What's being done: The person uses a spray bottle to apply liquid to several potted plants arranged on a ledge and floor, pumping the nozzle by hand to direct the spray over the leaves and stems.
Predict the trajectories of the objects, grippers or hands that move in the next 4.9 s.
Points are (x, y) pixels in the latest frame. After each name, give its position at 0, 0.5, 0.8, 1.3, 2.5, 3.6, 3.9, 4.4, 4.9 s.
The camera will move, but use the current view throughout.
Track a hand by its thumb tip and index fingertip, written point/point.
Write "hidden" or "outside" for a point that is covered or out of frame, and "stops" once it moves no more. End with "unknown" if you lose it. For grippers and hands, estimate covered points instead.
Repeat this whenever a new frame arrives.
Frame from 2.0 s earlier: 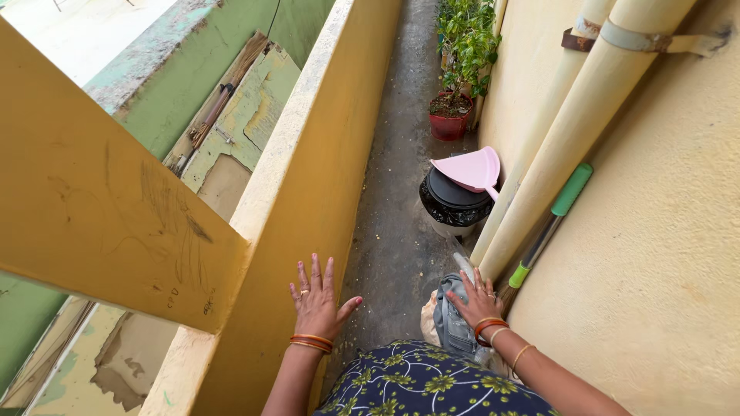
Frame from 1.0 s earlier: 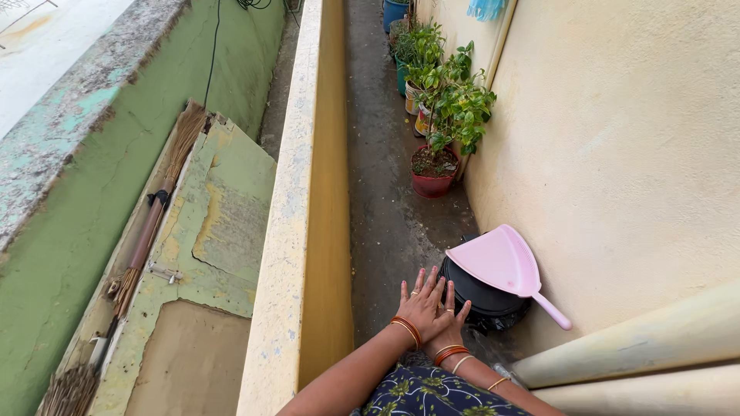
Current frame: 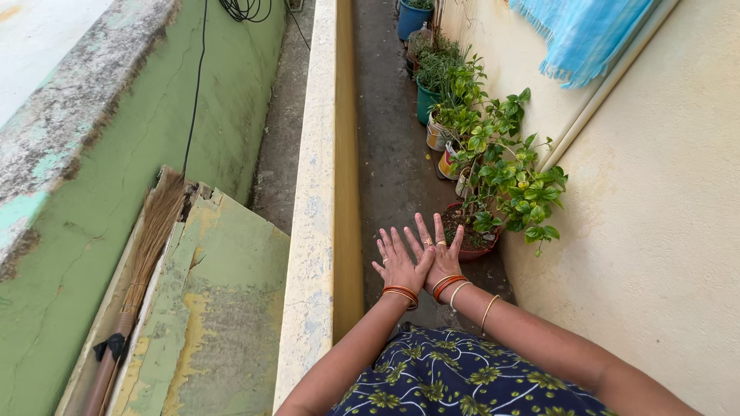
left hand: (434, 251)/(390, 231) (417, 175)/(383, 164) (413, 149)/(384, 144) (406, 103)/(385, 100) outside outside outside outside outside
right hand: (408, 265)/(406, 228) (399, 184)/(403, 152) (396, 161)/(402, 135) (393, 107)/(406, 94) outside outside outside outside outside

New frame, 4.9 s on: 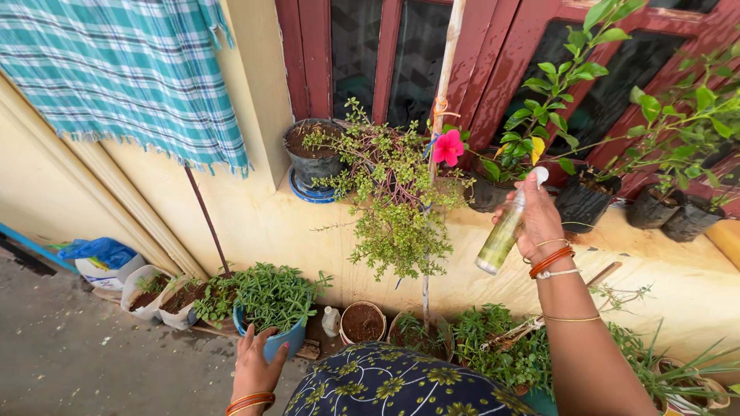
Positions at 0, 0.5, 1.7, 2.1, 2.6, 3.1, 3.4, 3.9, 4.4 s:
clear spray bottle with white nozzle: (510, 223) (633, 114) outside (663, 55) (598, 146) (595, 187) (587, 196) (526, 223) (509, 253)
left hand: (285, 346)/(271, 328) (289, 337)/(273, 323) (307, 336)/(292, 319) (306, 339)/(291, 321) (307, 343)/(292, 323) (319, 342)/(308, 318) (380, 312)/(375, 280) (525, 289)/(495, 242) (500, 298)/(489, 264)
right hand: (531, 177)/(517, 184) (673, 68)/(635, 63) outside outside/(661, 4) (627, 95)/(601, 102) (626, 147)/(601, 152) (624, 157)/(596, 160) (548, 178)/(525, 185) (508, 239)/(527, 211)

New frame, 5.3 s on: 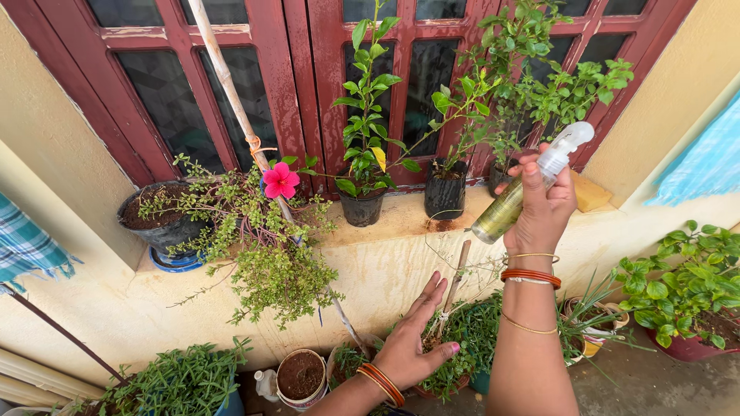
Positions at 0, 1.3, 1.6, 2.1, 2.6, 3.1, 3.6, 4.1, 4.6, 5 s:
clear spray bottle with white nozzle: (528, 185) (494, 216) (499, 217) (530, 217) (513, 224) (550, 223) (532, 229) (520, 243) (541, 261) (550, 250)
left hand: (454, 348)/(443, 278) (447, 352)/(446, 295) (444, 352)/(444, 295) (444, 355)/(448, 300) (442, 355)/(447, 302) (441, 355)/(446, 306) (440, 356)/(447, 307) (440, 356)/(447, 310) (446, 360)/(455, 315) (452, 361)/(460, 318)
right hand: (527, 162)/(542, 143) (488, 195)/(506, 174) (494, 198)/(516, 176) (523, 194)/(540, 179) (501, 202)/(517, 190) (545, 194)/(571, 188) (525, 198)/(535, 197) (513, 214)/(528, 212) (536, 231)/(566, 233) (538, 237)/(574, 217)

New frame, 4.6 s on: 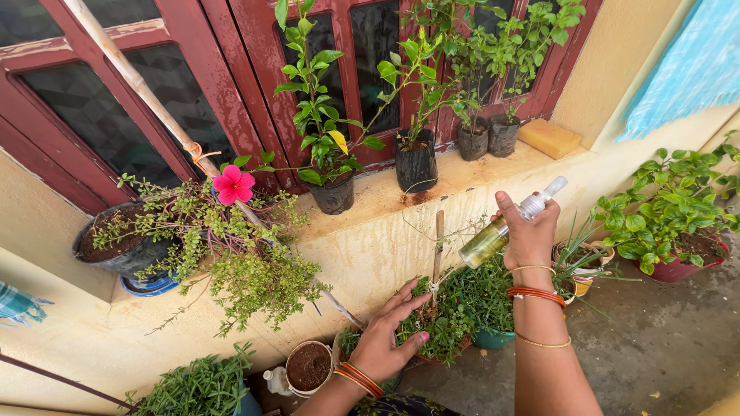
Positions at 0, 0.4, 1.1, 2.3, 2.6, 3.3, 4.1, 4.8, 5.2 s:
clear spray bottle with white nozzle: (510, 224) (515, 213) (482, 225) (475, 238) (479, 229) (466, 237) (405, 259) (382, 258) (365, 270)
left hand: (426, 338)/(430, 293) (431, 338)/(436, 294) (434, 340)/(439, 297) (435, 346)/(443, 306) (436, 346)/(442, 305) (431, 345)/(438, 304) (426, 343)/(420, 307) (415, 339)/(411, 309) (410, 345)/(408, 322)
right hand: (501, 195)/(532, 192) (502, 203)/(535, 176) (475, 215)/(492, 181) (468, 231)/(477, 190) (473, 221)/(478, 189) (460, 212)/(458, 200) (393, 256)/(393, 223) (367, 254)/(365, 230) (352, 270)/(344, 252)

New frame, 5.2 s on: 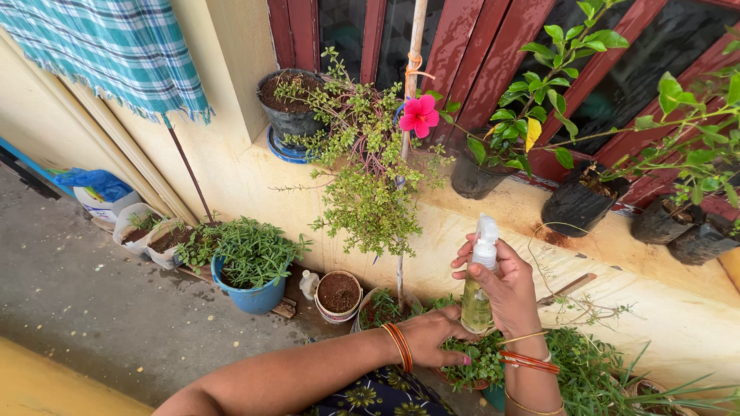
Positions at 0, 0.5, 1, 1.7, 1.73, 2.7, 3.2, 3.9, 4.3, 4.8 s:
clear spray bottle with white nozzle: (481, 275) (450, 278) (451, 276) (466, 290) (467, 290) (468, 306) (468, 286) (452, 272) (415, 241) (386, 236)
left hand: (465, 365)/(474, 342) (471, 342)/(461, 322) (460, 343)/(448, 329) (475, 364)/(470, 352) (475, 363)/(470, 351) (464, 371)/(469, 364) (452, 352)/(451, 341) (450, 332)/(439, 308) (422, 292)/(402, 273) (390, 283)/(387, 265)
right hand: (469, 266)/(470, 243) (433, 281)/(433, 236) (429, 279)/(436, 244) (450, 268)/(449, 266) (450, 266)/(451, 266) (477, 291)/(450, 260) (480, 275)/(476, 256) (455, 259)/(462, 237) (414, 223)/(434, 213) (363, 221)/(381, 192)

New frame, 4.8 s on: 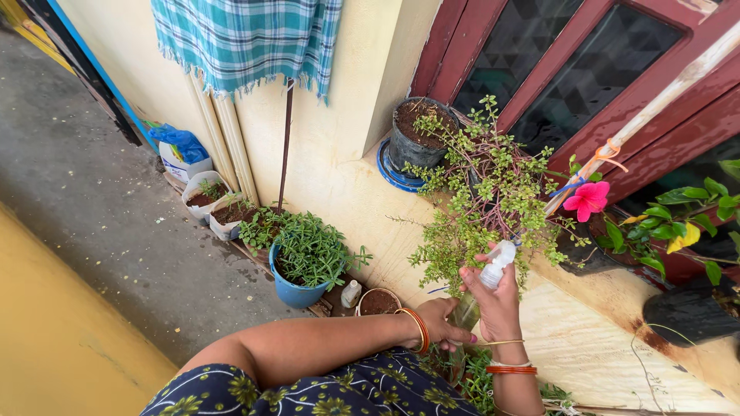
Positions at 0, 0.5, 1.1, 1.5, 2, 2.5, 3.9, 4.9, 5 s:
clear spray bottle with white nozzle: (481, 290) (469, 312) (458, 315) (455, 311) (441, 313) (412, 302) (386, 276) (356, 244) (359, 245)
left hand: (474, 339)/(465, 314) (457, 354)/(455, 331) (447, 370)/(442, 354) (449, 366)/(443, 362) (457, 361)/(448, 374) (447, 333)/(451, 339) (411, 303)/(411, 311) (379, 275)/(370, 258) (379, 276)/(370, 259)
right hand: (467, 272)/(490, 245) (474, 285)/(480, 278) (450, 294)/(458, 283) (446, 289)/(452, 278) (424, 281)/(418, 278) (384, 270)/(384, 288) (358, 252)/(362, 259) (331, 233)/(331, 212) (337, 232)/(338, 218)

